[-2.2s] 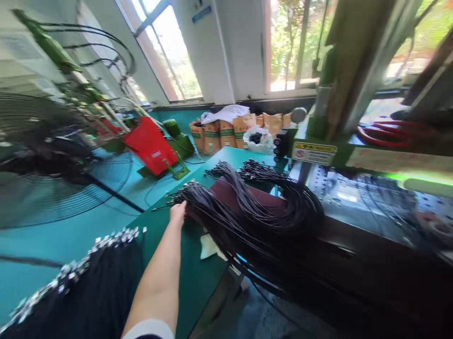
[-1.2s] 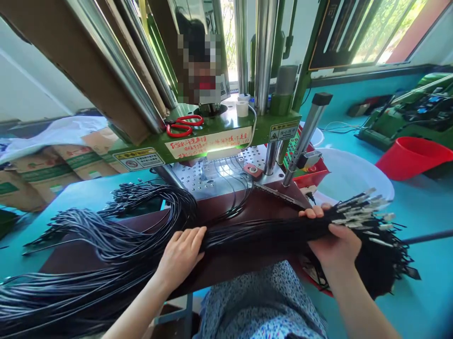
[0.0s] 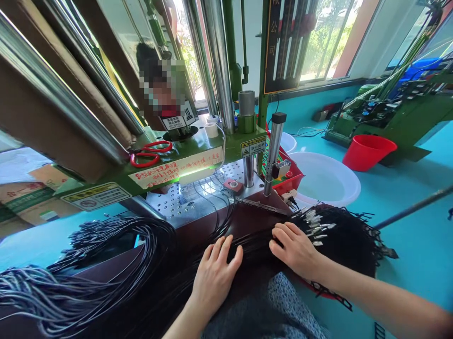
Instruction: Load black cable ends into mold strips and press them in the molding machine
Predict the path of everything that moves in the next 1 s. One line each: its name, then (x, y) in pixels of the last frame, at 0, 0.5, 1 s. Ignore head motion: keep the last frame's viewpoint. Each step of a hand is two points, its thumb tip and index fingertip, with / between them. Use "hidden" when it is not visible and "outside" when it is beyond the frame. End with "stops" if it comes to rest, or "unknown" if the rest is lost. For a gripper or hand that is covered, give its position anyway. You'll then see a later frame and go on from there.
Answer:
long black cable bundle with silver plugs: (180, 287) (186, 277) (187, 276)
left hand: (233, 261)/(242, 248) (234, 256)/(250, 239) (249, 290)/(257, 250)
right hand: (275, 241)/(273, 244) (286, 234)/(271, 230) (279, 262)/(271, 232)

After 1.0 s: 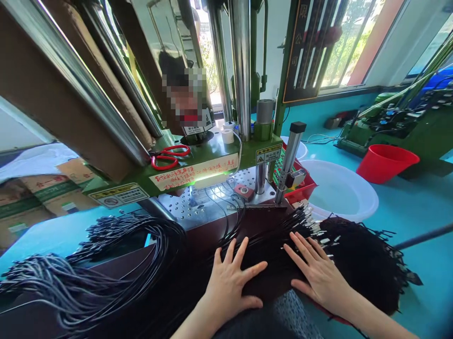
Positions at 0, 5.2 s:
long black cable bundle with silver plugs: (195, 282) (208, 266)
small bunch of black cables: (232, 221) (224, 228)
left hand: (257, 305)/(267, 262) (221, 206)/(220, 202)

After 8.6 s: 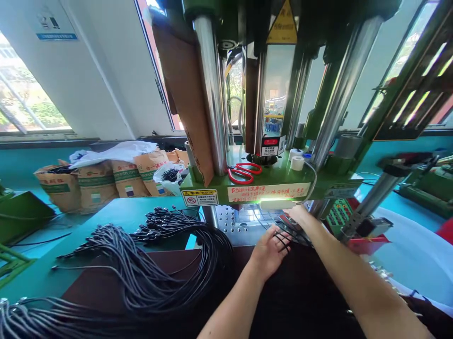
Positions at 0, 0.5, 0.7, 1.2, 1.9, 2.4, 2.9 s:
small bunch of black cables: (280, 242) (295, 261) (285, 283) (267, 243) (267, 243) (266, 245) (261, 247)
metal mold strip: hidden (263, 222) (267, 209) (294, 244) (297, 245) stops
left hand: (274, 226)/(281, 229) (300, 248)/(305, 262) (290, 263)/(294, 280) (261, 237)/(267, 242) (260, 229)/(261, 228) (252, 221)/(254, 222) (247, 220)/(248, 220)

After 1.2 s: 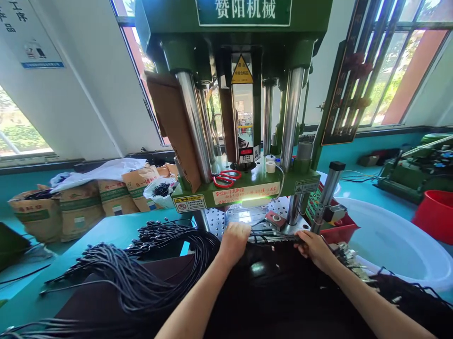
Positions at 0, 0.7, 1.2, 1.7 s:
left hand: (246, 233)/(251, 236) (246, 227)/(247, 226) (239, 221)/(241, 222) (236, 221)/(237, 221)
right hand: (296, 232)/(295, 235) (301, 250)/(297, 249) (300, 251)/(296, 245) (300, 251)/(296, 245)

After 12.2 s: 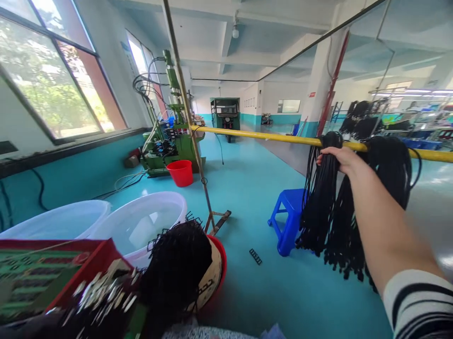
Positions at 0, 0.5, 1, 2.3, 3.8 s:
looped black cable bundle with molded ends: (324, 193) (318, 183) (328, 188) hidden hidden

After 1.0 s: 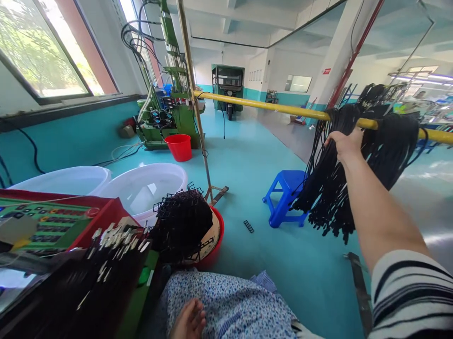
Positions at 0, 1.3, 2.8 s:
long black cable bundle with silver plugs: (64, 301) hidden outside

